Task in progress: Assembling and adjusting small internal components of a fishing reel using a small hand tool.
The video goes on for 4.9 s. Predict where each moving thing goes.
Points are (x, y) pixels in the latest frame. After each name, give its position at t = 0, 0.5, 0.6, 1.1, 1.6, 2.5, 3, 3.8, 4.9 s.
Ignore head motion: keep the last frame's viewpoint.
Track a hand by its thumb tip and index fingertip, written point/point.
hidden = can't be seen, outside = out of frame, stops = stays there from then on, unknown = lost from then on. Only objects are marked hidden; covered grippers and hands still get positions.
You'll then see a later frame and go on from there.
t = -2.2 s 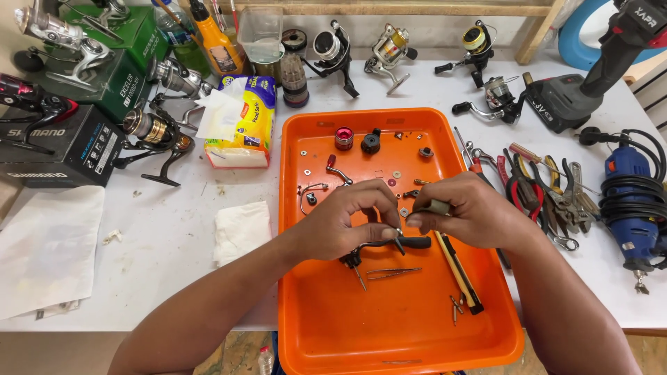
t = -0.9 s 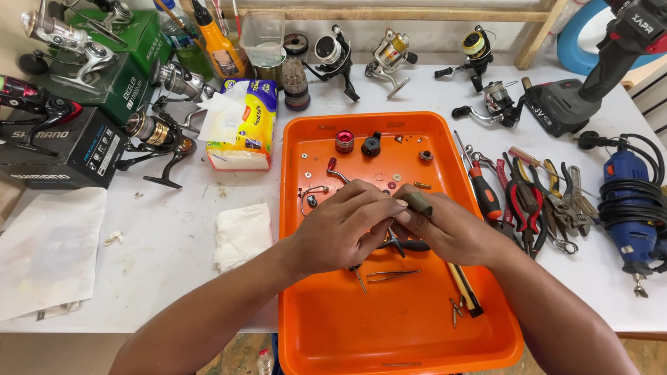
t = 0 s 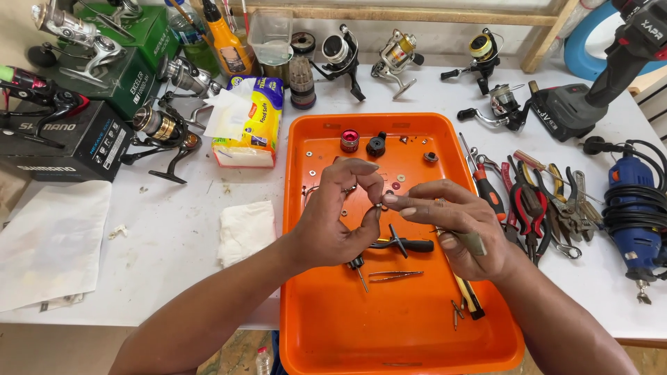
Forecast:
small silver metal roller: (378, 206) (385, 204) (383, 206) (383, 210) (396, 213) hidden hidden hidden (402, 218)
gray-green sandpaper strip: (470, 242) (482, 240) (480, 241) (480, 245) (455, 205) (412, 212) (408, 205) (405, 204) (414, 205)
left hand: (376, 208)/(375, 169) (381, 203)/(378, 175) (382, 206)/(382, 181) (380, 208)/(383, 190) (392, 208)/(383, 180) (394, 234)/(400, 214) (397, 226)/(388, 193) (400, 225)/(387, 193) (399, 222)/(377, 188)
right hand: (446, 239)/(403, 215) (458, 239)/(411, 213) (455, 236)/(410, 214) (454, 242)/(410, 214) (428, 203)/(406, 186) (402, 241)/(394, 240) (399, 228)/(399, 236) stops

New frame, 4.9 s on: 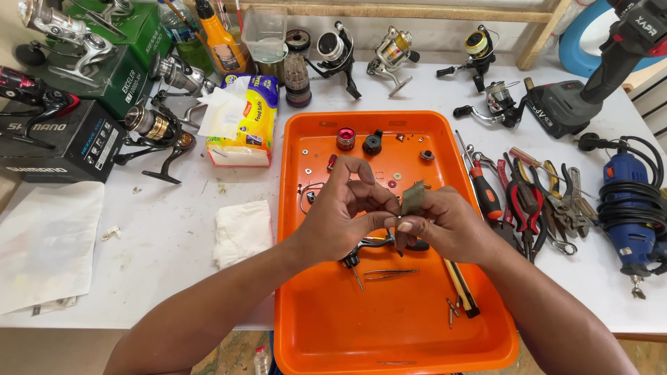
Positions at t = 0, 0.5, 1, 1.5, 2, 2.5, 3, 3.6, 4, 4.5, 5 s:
small silver metal roller: (399, 217) hidden hidden hidden hidden hidden hidden hidden (399, 215) (375, 194) (370, 196)
gray-green sandpaper strip: (411, 203) (404, 203) (400, 203) (403, 203) (402, 203) (403, 204) (404, 204) (405, 200) (422, 199) (437, 228) (463, 226)
left hand: (396, 220)/(374, 186) (400, 225)/(378, 188) (401, 229)/(379, 197) (402, 227)/(377, 193) (395, 225)/(378, 203) (393, 223)/(376, 204) (395, 223)/(377, 205) (398, 224)/(371, 198) (394, 218)/(364, 186) (377, 194)/(354, 161) (370, 201)/(354, 157)
right hand: (395, 226)/(399, 234) (400, 227)/(398, 235) (399, 224)/(398, 238) (399, 225)/(397, 235) (397, 226)/(394, 236) (395, 229)/(391, 235) (400, 225)/(394, 235) (399, 226)/(399, 237) (414, 220)/(408, 231) (408, 241)/(406, 239) (425, 235)/(415, 232)

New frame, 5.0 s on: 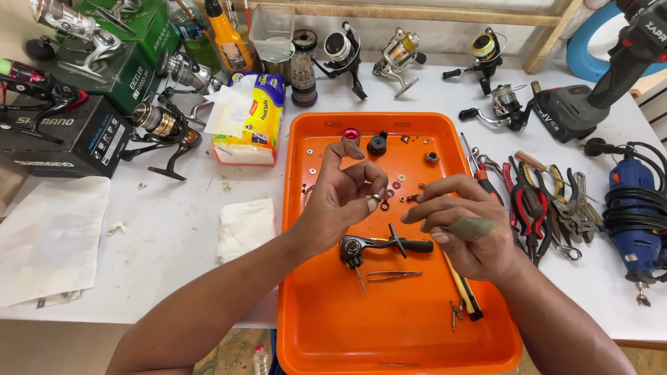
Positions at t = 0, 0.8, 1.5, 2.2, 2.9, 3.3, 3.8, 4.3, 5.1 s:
small silver metal roller: (376, 197) (377, 192) (375, 170) (387, 187) (399, 208) (397, 204) (394, 194) (390, 189) hidden
gray-green sandpaper strip: (470, 228) (469, 231) (418, 231) (369, 231) stops
crumpled stained tissue: hidden hidden hidden (439, 206) (411, 208) (405, 206) (397, 212) (404, 200) (400, 192)
left hand: (376, 201)/(361, 157) (376, 199)/(357, 152) (372, 175)/(350, 141) (384, 192)/(370, 159) (395, 210)/(393, 181) (395, 207)/(389, 177) (387, 195)/(376, 163) (388, 195)/(375, 165) (391, 197)/(376, 171)
right hand: (432, 236)/(421, 233) (432, 238)/(421, 232) (391, 234)/(400, 219) (450, 215)/(448, 206) (404, 218)/(400, 185) (396, 215)/(417, 230) (402, 206)/(403, 203) (418, 193)/(410, 182) (411, 191)/(412, 188)

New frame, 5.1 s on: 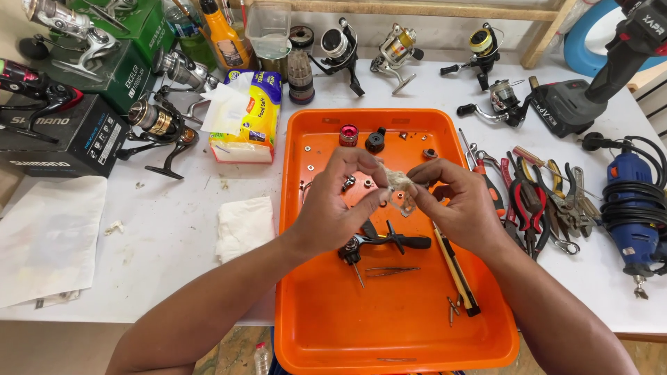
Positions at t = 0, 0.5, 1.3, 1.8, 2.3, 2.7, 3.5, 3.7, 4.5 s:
crumpled stained tissue: (398, 189) (394, 211) (401, 205) (392, 210) (391, 224) (389, 219) (398, 205) stops
left hand: (389, 193)/(374, 168) (391, 201)/(384, 176) (392, 195)/(391, 189) (395, 198)/(392, 191) (399, 205)/(402, 201) (391, 201)/(393, 203) (397, 202)/(393, 199) (395, 193)/(401, 189) (391, 191)/(393, 182)
right hand: (409, 188)/(410, 185) (399, 210)/(401, 187) (410, 192)/(405, 184) (402, 201)/(397, 193) (402, 205)/(402, 201) (400, 206)/(396, 197) (392, 215)/(408, 197) (399, 200)/(406, 192) (410, 197)/(405, 192)

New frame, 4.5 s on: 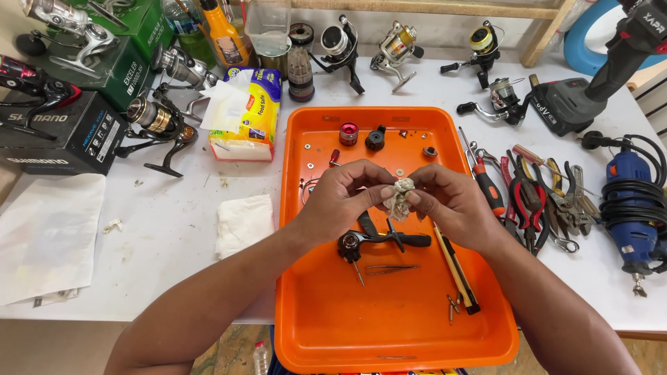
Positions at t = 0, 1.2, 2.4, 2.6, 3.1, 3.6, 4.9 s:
small silver metal roller: hidden hidden hidden hidden hidden (403, 196) (385, 175)
crumpled stained tissue: (400, 199) (402, 207) (400, 206) (402, 206) (401, 206) (401, 208) (446, 268)
left hand: (392, 189)/(394, 180) (402, 203)/(407, 186) (405, 206)/(404, 186) (403, 202)/(402, 188) (398, 199)/(406, 180) (399, 199)/(395, 190) (381, 181)/(369, 155)
right hand: (411, 195)/(406, 191) (416, 200)/(405, 199) (413, 202)/(407, 199) (414, 199)/(404, 197) (411, 203)/(404, 198) (405, 205)/(400, 200) (359, 221)/(374, 210)

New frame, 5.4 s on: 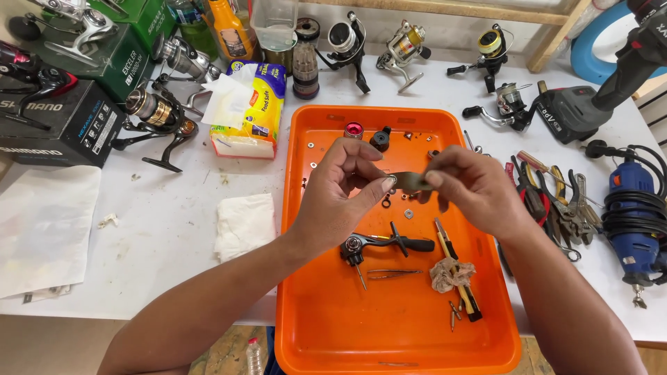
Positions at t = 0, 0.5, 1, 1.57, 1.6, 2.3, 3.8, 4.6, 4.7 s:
gray-green sandpaper strip: (412, 182) (406, 175) (399, 182) (390, 177) (391, 176) (415, 175) (403, 171) (406, 176) (393, 173)
left hand: (389, 184)/(379, 159) (397, 190)/(386, 163) (395, 191)/(381, 153) (400, 197)/(386, 152) (400, 197)/(386, 152) (397, 192)/(378, 145) (399, 195)/(379, 149) (398, 192)/(376, 147) (401, 198)/(382, 155)
right hand: (427, 179)/(421, 171) (416, 193)/(415, 185) (411, 193)/(412, 189) (409, 186)/(404, 178) stops

